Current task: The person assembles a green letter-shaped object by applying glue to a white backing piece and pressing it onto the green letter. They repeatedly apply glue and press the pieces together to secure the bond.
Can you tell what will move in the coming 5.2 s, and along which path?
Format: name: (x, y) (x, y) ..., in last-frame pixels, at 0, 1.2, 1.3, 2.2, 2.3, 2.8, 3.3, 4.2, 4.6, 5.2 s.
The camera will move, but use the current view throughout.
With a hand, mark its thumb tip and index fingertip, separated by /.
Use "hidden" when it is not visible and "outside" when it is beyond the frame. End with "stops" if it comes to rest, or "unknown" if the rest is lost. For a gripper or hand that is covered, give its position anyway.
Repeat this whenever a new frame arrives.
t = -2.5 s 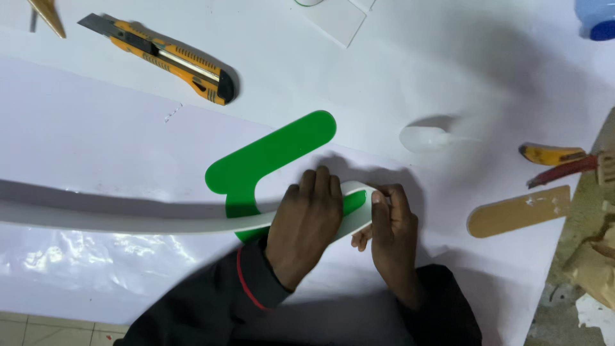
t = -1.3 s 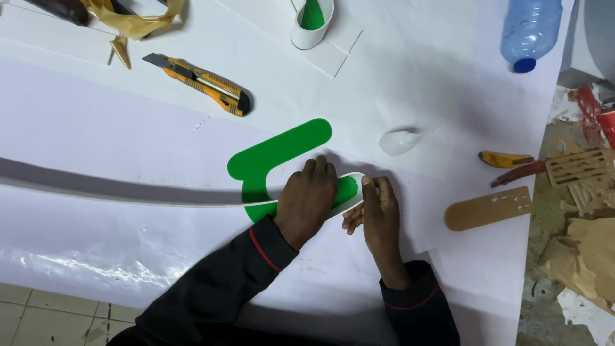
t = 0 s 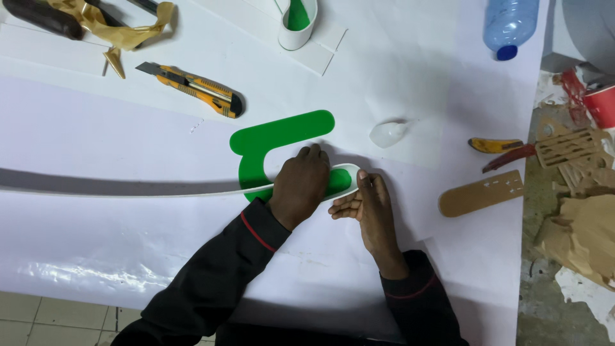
green letter-shaped piece: (271, 138) (277, 127) stops
long white strip: (192, 195) (169, 179) (167, 179) stops
small translucent glue bottle: (387, 134) (387, 134) (387, 134) (387, 134) (387, 134) (408, 146) (399, 180) (369, 179) (368, 180) (410, 144)
left hand: (316, 177)/(317, 168) (323, 160)/(321, 154) (323, 161)/(320, 156) (319, 161)/(320, 154) stops
right hand: (364, 172)/(356, 181) (355, 175)/(354, 170) (354, 176)/(353, 169) (386, 157)/(399, 153) (380, 151)/(414, 140) (400, 145)/(405, 136) (383, 178)/(401, 163) (352, 178)/(361, 170) (350, 182)/(360, 170) (405, 144)/(429, 141)

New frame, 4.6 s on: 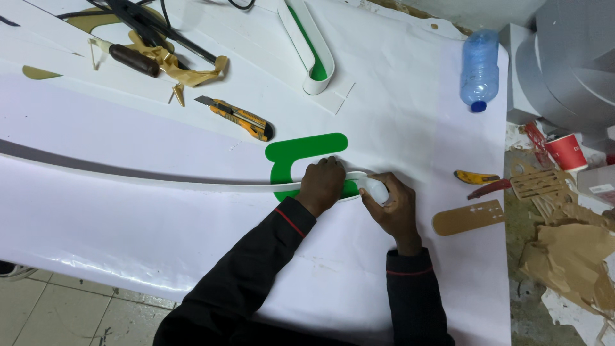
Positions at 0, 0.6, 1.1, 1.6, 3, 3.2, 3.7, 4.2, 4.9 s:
green letter-shaped piece: (298, 150) (298, 150) (298, 149) (321, 158) (351, 165) (349, 165) (346, 170) (349, 168) (344, 166)
long white strip: (204, 186) (204, 185) (202, 185) (210, 163) (266, 142) (267, 138) (271, 134) (280, 130) (261, 130)
small translucent glue bottle: (375, 190) (407, 166) (398, 176) stops
left hand: (333, 182)/(334, 176) (332, 180)/(333, 175) (332, 177)/(332, 173) (346, 190)/(342, 184) (331, 212)/(333, 209) (328, 212)/(334, 209) (326, 213)/(331, 213) (328, 213)/(332, 212) (340, 224)/(330, 212)
right hand: (361, 189)/(369, 180) (404, 164)/(422, 162) (362, 200)/(374, 183) (361, 219)/(372, 216) (352, 207)/(347, 211) (352, 212)/(342, 212) (345, 239)/(346, 239) (331, 242)/(348, 236) (327, 246)/(344, 234)

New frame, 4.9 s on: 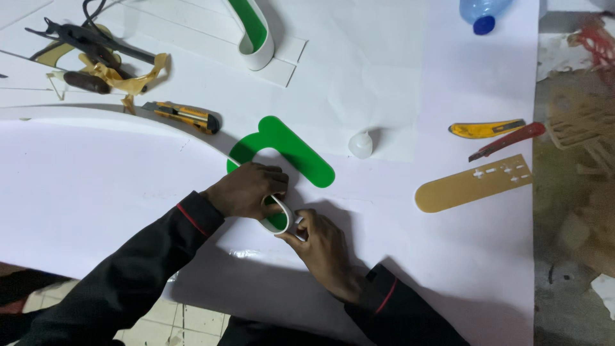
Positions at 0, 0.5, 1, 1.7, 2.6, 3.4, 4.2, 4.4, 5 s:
green letter-shaped piece: (285, 146) (275, 142) (276, 144) (280, 140) (271, 138) stops
long white strip: (167, 130) (156, 133) (159, 139) (170, 130) (159, 126) (163, 128) (169, 124) stops
left hand: (285, 212)/(276, 200) (278, 205)/(273, 199) (288, 207)/(275, 198) (270, 199)/(263, 190) (265, 197)/(260, 189) (252, 183)/(257, 177) (248, 185)/(250, 178) stops
right hand: (277, 237)/(297, 222) (280, 231)/(296, 216) (272, 230)/(278, 195) (269, 223)/(261, 202) (262, 199)/(269, 196) (259, 201)/(267, 202) (261, 200)/(261, 194) stops

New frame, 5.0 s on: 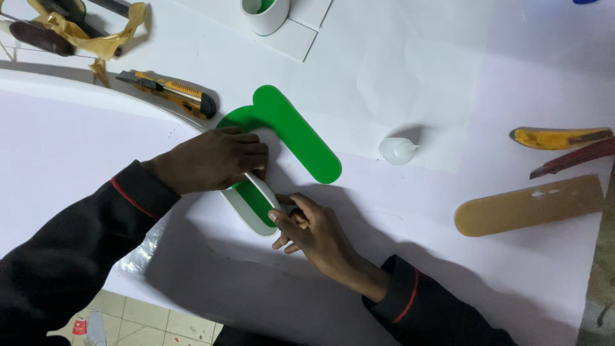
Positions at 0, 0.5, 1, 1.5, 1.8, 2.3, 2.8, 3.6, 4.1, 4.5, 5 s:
green letter-shaped piece: (285, 127) (287, 127) (286, 126) (282, 124) (285, 119) (285, 115) (275, 113) (274, 107) (272, 109) (273, 112) (281, 124)
long white strip: (151, 108) (155, 110) (148, 111) (131, 108) (136, 101) (139, 96) (130, 95) (130, 92) (127, 92) (124, 93) (121, 102)
small translucent glue bottle: (397, 150) (397, 150) (397, 150) (397, 150) (397, 150) (384, 149) (286, 190) (222, 197) (220, 201) (230, 200) (387, 132)
left hand: (248, 180)/(255, 171) (237, 175)/(256, 169) (238, 169)/(256, 165) (251, 160)/(259, 155) (257, 159)/(263, 152) (260, 155)/(268, 144) (261, 157)/(268, 148) (261, 150)/(274, 139) (259, 152)/(275, 146) (258, 154)/(269, 145) (256, 161)/(265, 152)
right hand: (271, 213)/(272, 202) (273, 214)/(275, 201) (270, 215)/(274, 201) (265, 212)/(270, 196) (328, 188)/(325, 206) (366, 151)/(378, 137) (266, 201)/(268, 180) (210, 217)/(220, 190) (204, 222)/(223, 191) (219, 214)/(221, 185) (375, 132)/(408, 119)

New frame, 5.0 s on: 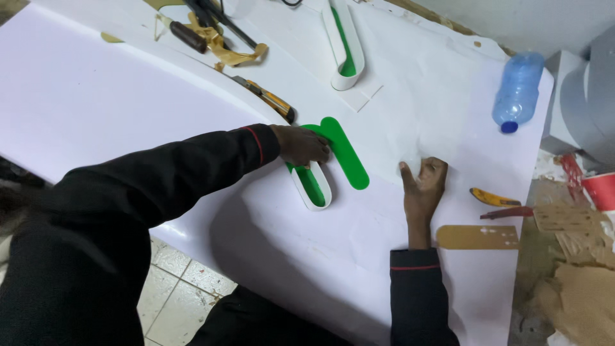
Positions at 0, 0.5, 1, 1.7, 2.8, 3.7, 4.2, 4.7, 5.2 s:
long white strip: (237, 95) (257, 101) (275, 104) (275, 104) (274, 105) (255, 100) stops
right hand: (404, 164)/(426, 160) (337, 201)/(343, 194) (320, 208)/(322, 203) (321, 210)/(322, 195) (320, 211)/(321, 198) (324, 182)/(318, 186) (324, 175)/(318, 180) (321, 177)/(318, 178) (331, 187)/(323, 182)

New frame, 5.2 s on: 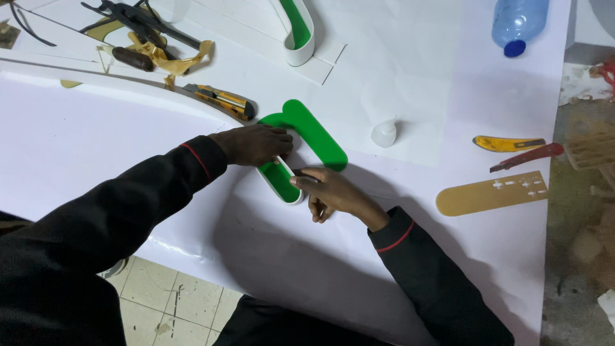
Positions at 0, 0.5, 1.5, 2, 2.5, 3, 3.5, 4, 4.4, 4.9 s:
green letter-shaped piece: (306, 129) (304, 127) (296, 129) (295, 129) (286, 129) (284, 130) (283, 130) (300, 141) (323, 150) (329, 150)
long white strip: (195, 106) (193, 110) (186, 124) (186, 123) (177, 123) (178, 127) (175, 126) (187, 137) (208, 149) (224, 141)
left hand: (278, 161)/(283, 157) (280, 163)/(285, 157) (282, 170)/(284, 163) (282, 169)/(286, 161) (279, 168)/(285, 160) (279, 168)/(284, 161) (280, 169)/(284, 161) (288, 185)/(295, 176) (316, 194)/(315, 195) (298, 181)/(304, 181)
right hand: (292, 181)/(293, 174) (296, 177)/(297, 170) (298, 171)/(297, 174) (304, 167)/(305, 178) (295, 171)/(296, 170) (289, 172)/(290, 171) (289, 176)/(284, 170) (290, 218)/(303, 180) (319, 222)/(326, 192) (325, 225)/(329, 194)

